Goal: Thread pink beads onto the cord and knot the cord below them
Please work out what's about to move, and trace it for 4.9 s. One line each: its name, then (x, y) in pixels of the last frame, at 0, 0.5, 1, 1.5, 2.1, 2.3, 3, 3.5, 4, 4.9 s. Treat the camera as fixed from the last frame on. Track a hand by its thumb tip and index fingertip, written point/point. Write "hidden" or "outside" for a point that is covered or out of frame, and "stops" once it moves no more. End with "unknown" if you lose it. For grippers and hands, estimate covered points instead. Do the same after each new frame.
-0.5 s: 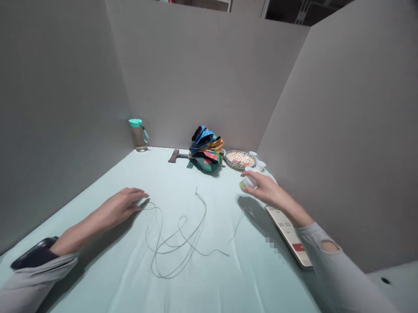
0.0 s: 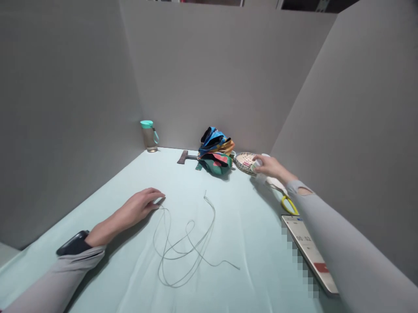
thin green cord: (187, 246) (187, 246) (187, 246) (181, 228) (177, 171) (177, 169) (206, 207) (182, 231) (183, 213) (172, 212)
small lidded tub of green beads: (257, 166) (251, 171) (244, 176) stops
left hand: (158, 202)/(165, 198) (158, 198)/(161, 195) (165, 207)/(162, 211) (117, 187)/(111, 192) (89, 183)/(87, 183) (101, 186)/(104, 186) unknown

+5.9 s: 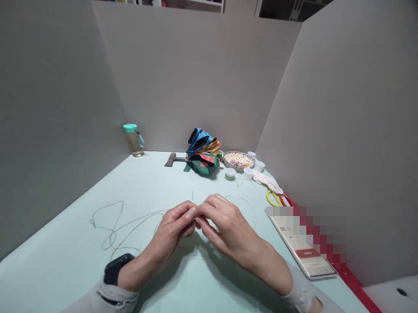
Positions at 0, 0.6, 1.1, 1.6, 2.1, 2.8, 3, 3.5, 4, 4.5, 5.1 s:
thin green cord: (140, 219) (149, 212) (154, 210) (159, 210) (159, 210) (161, 209) stops
left hand: (199, 207)/(198, 221) (194, 213)/(195, 231) (193, 218)/(195, 235) (194, 220)/(197, 238) (196, 221)/(199, 235) (196, 224)/(194, 244) (195, 227)/(195, 245) (189, 225)/(191, 244) (191, 222)/(193, 236) (196, 226)/(197, 239) (196, 226)/(195, 244)
right hand: (199, 218)/(195, 220) (204, 219)/(205, 212) (201, 222)/(203, 228) (209, 217)/(212, 220) (208, 218)/(211, 221) (200, 231)/(199, 219) (199, 233)/(199, 217) (203, 231)/(200, 222) (202, 231)/(200, 226) (205, 225)/(200, 228) (202, 229)/(198, 229)

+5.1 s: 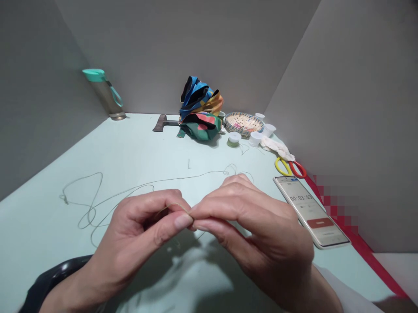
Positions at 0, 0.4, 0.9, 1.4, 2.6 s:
left hand: (188, 211)/(188, 236) (178, 193)/(204, 216) (190, 211)/(194, 231) (187, 212)/(190, 235) (189, 214)/(192, 236)
right hand: (197, 219)/(190, 222) (201, 206)/(193, 214) (202, 207)/(191, 205) (199, 211)/(194, 215) (193, 217)/(186, 219)

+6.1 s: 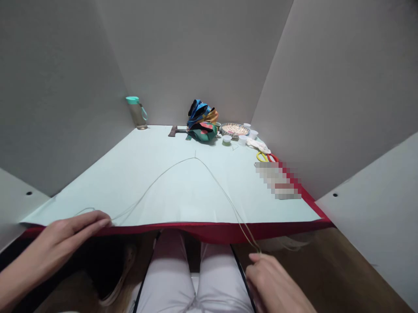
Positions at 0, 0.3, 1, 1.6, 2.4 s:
thin green cord: (195, 158) (195, 167) (191, 221) (192, 230) (195, 250)
left hand: (109, 221)/(110, 228) (145, 270)/(147, 279) outside outside outside

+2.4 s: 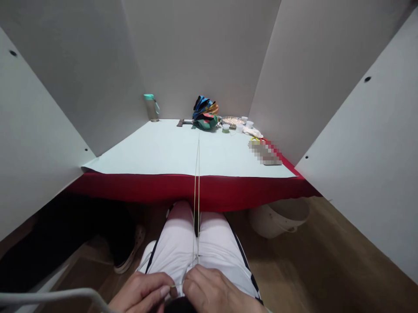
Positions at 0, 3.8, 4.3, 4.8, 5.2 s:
thin green cord: (197, 187) (186, 124) (192, 129) (198, 125) (198, 117)
right hand: (188, 291)/(184, 293) (236, 57)/(236, 62) (211, 142)/(206, 143) (237, 128)/(236, 126) (251, 138)/(255, 136)

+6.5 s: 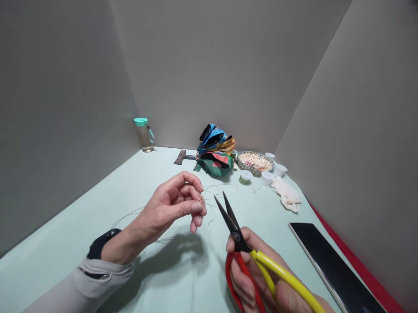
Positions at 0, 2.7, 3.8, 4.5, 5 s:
thin green cord: (137, 211) (157, 208) (166, 203) (166, 202) (160, 202)
red and yellow scissors: (244, 250) (248, 256) (244, 249) (260, 242) (306, 197)
left hand: (205, 203)/(201, 192) (214, 212)/(212, 203) (216, 215)/(222, 223) (216, 212)/(218, 221) (214, 206)/(212, 212)
right hand: (255, 258)/(226, 247) (236, 259)/(229, 256) (252, 246)/(230, 250) (246, 224)/(236, 227) (296, 191)/(301, 189)

